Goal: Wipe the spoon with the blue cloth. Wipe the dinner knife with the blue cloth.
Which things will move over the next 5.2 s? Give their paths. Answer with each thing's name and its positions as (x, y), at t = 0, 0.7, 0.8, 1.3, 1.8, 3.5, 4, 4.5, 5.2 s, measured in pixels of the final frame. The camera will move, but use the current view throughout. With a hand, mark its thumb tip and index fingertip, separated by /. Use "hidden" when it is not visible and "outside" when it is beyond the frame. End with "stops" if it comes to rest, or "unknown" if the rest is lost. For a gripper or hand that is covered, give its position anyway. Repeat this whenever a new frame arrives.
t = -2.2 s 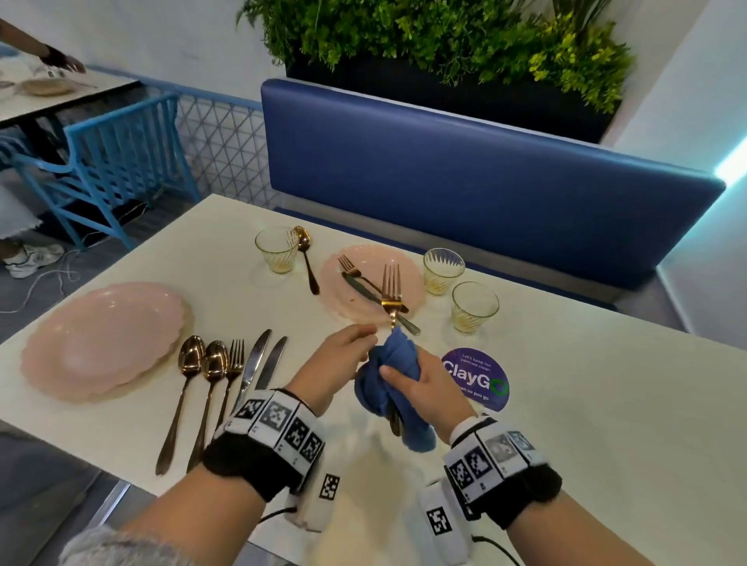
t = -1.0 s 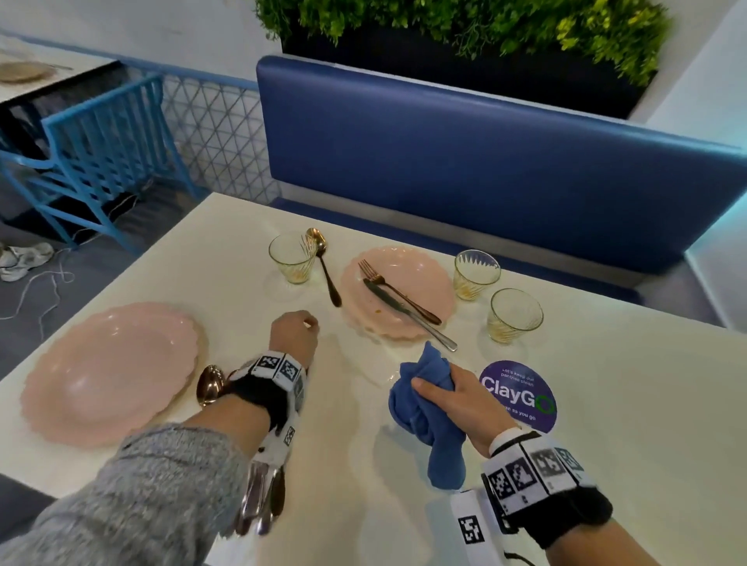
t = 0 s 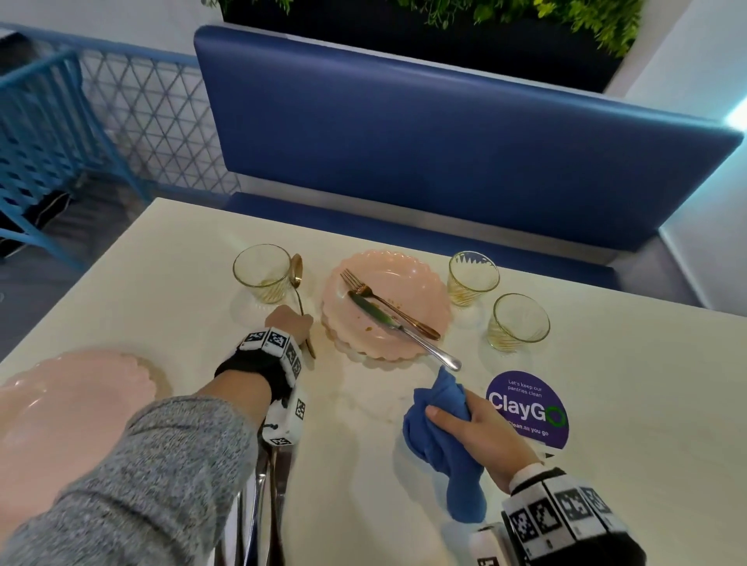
blue cloth: (444, 441) (456, 372) (473, 356) (558, 396) (502, 436) (477, 475) (520, 453) (512, 436) (466, 383)
gold spoon: (299, 295) (465, 341) (472, 394) (552, 436) (545, 412) (329, 468) hidden hidden (333, 466)
silver dinner knife: (403, 330) (403, 330) (403, 330) (403, 330) (403, 330) (403, 330) (403, 330) (398, 330) (456, 399)
left hand: (307, 323)/(304, 337) (404, 386)/(414, 396) (442, 408)/(450, 425) (479, 447)/(502, 475) (487, 460)/(465, 434) (310, 468)/(294, 449) (421, 339)/(406, 338) (410, 326)/(409, 335) (448, 418)/(448, 451)
right hand: (426, 407)/(427, 400) (491, 327)/(468, 325) (474, 336)/(488, 317) (582, 343)/(599, 334) (506, 412)/(506, 384) (460, 436)/(458, 422) (508, 413)/(505, 399) (510, 392)/(503, 386) (473, 329)/(476, 337)

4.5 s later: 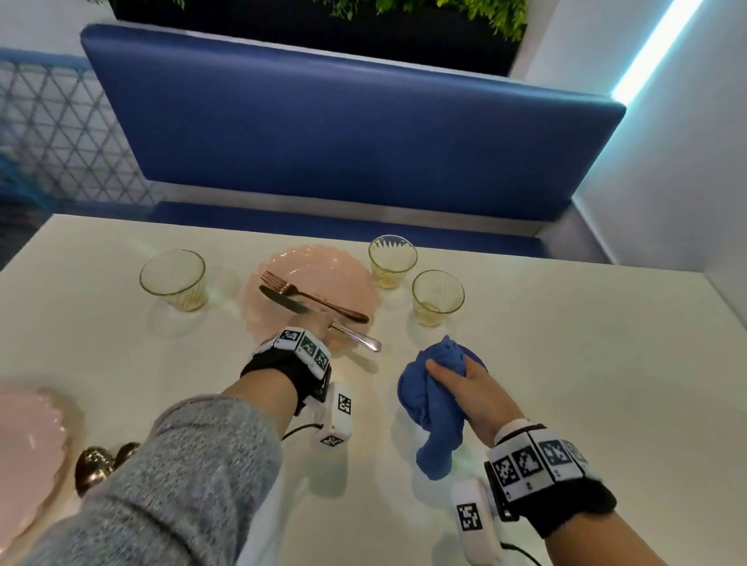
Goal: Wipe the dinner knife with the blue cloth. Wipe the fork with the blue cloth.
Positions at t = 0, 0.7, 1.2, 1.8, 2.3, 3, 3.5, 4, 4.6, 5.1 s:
blue cloth: (432, 403) (384, 360) (399, 372) (353, 421) (335, 539) (388, 373) (426, 344) (424, 347) (364, 329) (440, 321)
silver dinner knife: (324, 320) (374, 368) (388, 377) (376, 330) (278, 388) (226, 431) stops
gold fork: (313, 299) (313, 299) (313, 299) (313, 299) (313, 299) (313, 299) (313, 299) (310, 295) (363, 363) (345, 359)
left hand: (335, 315)/(336, 323) (362, 395)/(361, 425) (389, 407)/(391, 434) (342, 428)/(357, 466) (291, 425)/(307, 431) (236, 467)/(218, 446) (345, 307)/(334, 307) (330, 295)/(326, 311) (359, 371)/(369, 386) (326, 413)/(327, 443)
right hand: (426, 362)/(423, 358) (384, 308)/(389, 315) (418, 340)/(412, 342) (343, 413)/(338, 392) (288, 521)/(295, 513) (409, 319)/(398, 309) (467, 301)/(431, 304) (455, 311)/(429, 304) (363, 299)/(367, 299) (452, 279)/(452, 282)

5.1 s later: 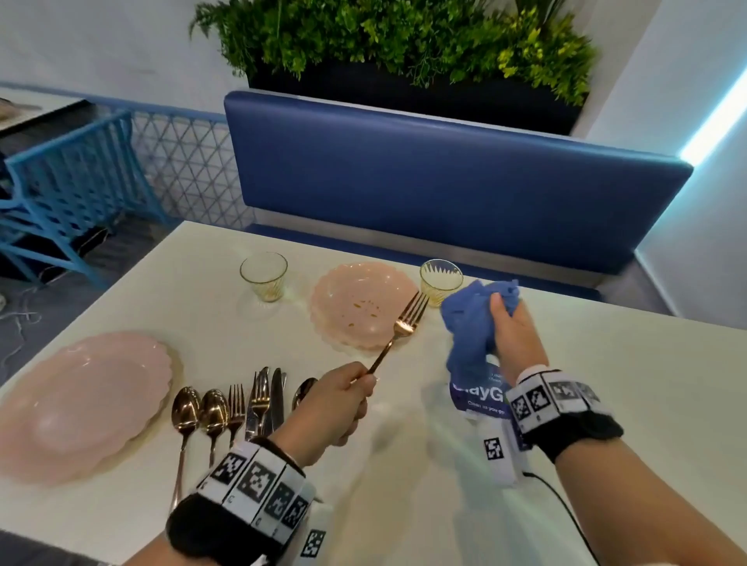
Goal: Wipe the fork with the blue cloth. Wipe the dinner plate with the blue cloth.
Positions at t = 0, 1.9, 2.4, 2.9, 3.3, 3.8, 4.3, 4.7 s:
blue cloth: (474, 327) (433, 425) (423, 359) (426, 349) (403, 311) (365, 364) (378, 434) (377, 357)
gold fork: (389, 345) (332, 465) (326, 479) stops
pink scalloped plate: (364, 306) (364, 306) (364, 306) (360, 306) (356, 321) (388, 360) (377, 368) (351, 386)
left hand: (369, 378)/(368, 397) (337, 459)/(340, 462) (327, 331)/(323, 345) (321, 310)/(316, 311) (299, 311)/(309, 312) (320, 330)/(343, 339) (295, 349)/(326, 371) (261, 358)/(301, 372)
right hand: (486, 288)/(488, 296) (422, 386)/(420, 381) (434, 326)/(430, 317) (435, 309)/(436, 305) (395, 284)/(417, 275) (349, 411)/(351, 358) (381, 467)/(359, 421) (369, 374)/(367, 349)

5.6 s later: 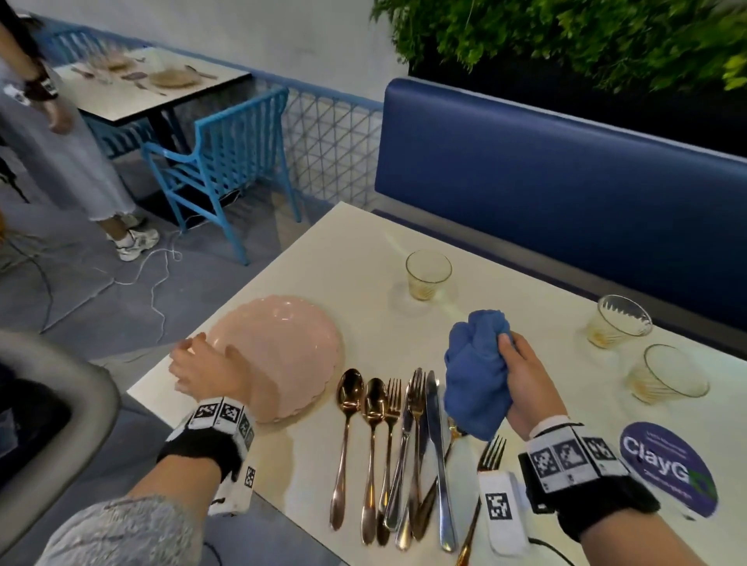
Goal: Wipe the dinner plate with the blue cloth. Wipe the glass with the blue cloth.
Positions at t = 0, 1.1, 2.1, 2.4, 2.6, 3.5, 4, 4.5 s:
blue cloth: (477, 371) (536, 385) (743, 422) (636, 424) (647, 387) (634, 380) (636, 413) (662, 383)
yellowish ribbed glass: (427, 274) (470, 287) (605, 391) (644, 400) (658, 374) (633, 367) (600, 382) (550, 357)
left hand: (226, 350)/(202, 342) (481, 309)/(462, 243) (607, 367)/(624, 387) (632, 364)/(681, 397) (675, 368)/(720, 398) (655, 311)/(665, 339) (640, 363)/(610, 371) (583, 367)/(561, 326)
right hand: (500, 334)/(483, 333) (565, 349)/(543, 348) outside/(743, 376) (609, 483)/(609, 434) (608, 438)/(601, 381) (609, 412)/(598, 366) (607, 394)/(601, 361) (696, 354)/(663, 338)

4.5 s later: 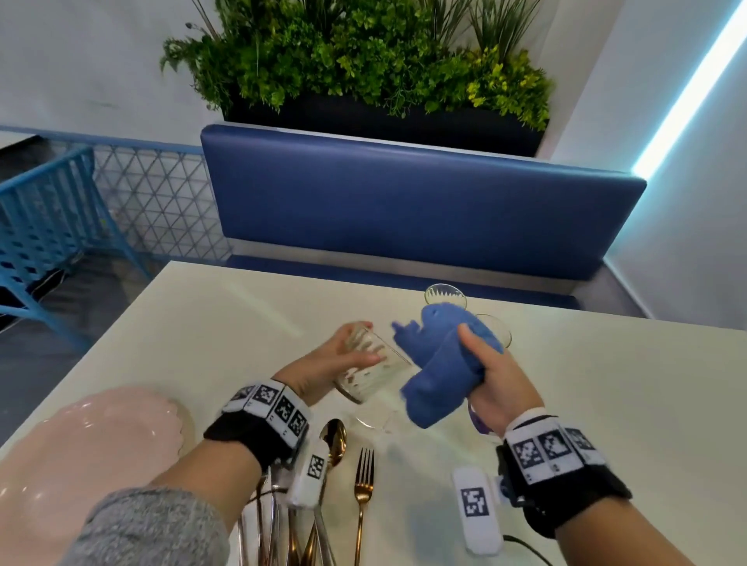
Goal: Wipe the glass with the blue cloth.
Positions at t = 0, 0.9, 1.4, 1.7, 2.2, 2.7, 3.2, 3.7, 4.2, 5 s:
blue cloth: (446, 359) (495, 429) (580, 457) (586, 460) (493, 434) (387, 372) (375, 386) (364, 386) (390, 389) (446, 390)
yellowish ribbed glass: (373, 364) (291, 346) stops
yellowish ribbed glass: (495, 330) (495, 330) (495, 330) (486, 338) (461, 395) (348, 386) (371, 360) (358, 354) (360, 399) (364, 330)
left hand: (389, 367)/(381, 332) (370, 342)/(323, 293) (510, 364)/(461, 316) (505, 353)/(462, 310) (471, 374)/(443, 354) (348, 361)/(368, 380) (369, 330)/(364, 327) (346, 319)/(350, 334) (378, 346)/(404, 373) (388, 344)/(341, 304)
right hand: (457, 329)/(440, 321) (482, 369)/(486, 389) (582, 399)/(567, 416) (587, 403)/(573, 420) (474, 396)/(471, 387) (363, 406)/(365, 379) (345, 410)/(339, 363) (341, 395)/(330, 353) (366, 340)/(368, 370) (481, 345)/(449, 357)

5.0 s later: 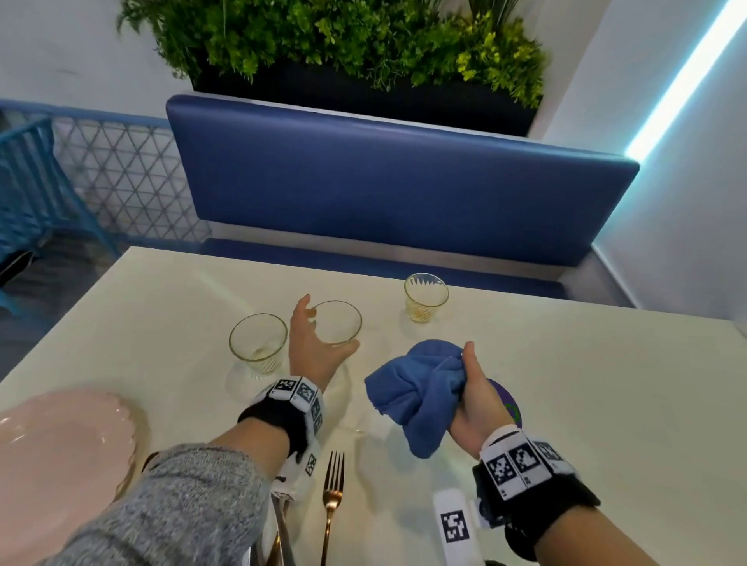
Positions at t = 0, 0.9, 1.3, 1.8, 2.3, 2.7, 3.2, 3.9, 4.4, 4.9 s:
blue cloth: (420, 391) (525, 411) (541, 422) (479, 409) (413, 367) (370, 390) (360, 387) (333, 410) (324, 373) (353, 390)
yellowish ribbed glass: (335, 326) (319, 334) stops
yellowish ribbed glass: (425, 296) (425, 296) (440, 305) (455, 371) (368, 390) (369, 372) (357, 372) (290, 442) (252, 393) (203, 363)
left hand: (360, 341)/(310, 297) (449, 314)/(408, 262) (448, 326)/(428, 269) (481, 372)/(473, 326) (337, 354)/(354, 368) (360, 334)/(363, 349) (352, 339)/(349, 378) (317, 377)/(333, 417) (274, 406)/(238, 349) (226, 381)/(175, 346)
right hand: (458, 344)/(424, 355) (602, 370)/(534, 361) (578, 372)/(543, 382) (477, 375)/(468, 361) (396, 410)/(403, 374) (352, 435)/(346, 402) (345, 448)/(342, 405) (295, 378)/(305, 374) (373, 395)/(316, 442) (343, 381)/(338, 378)

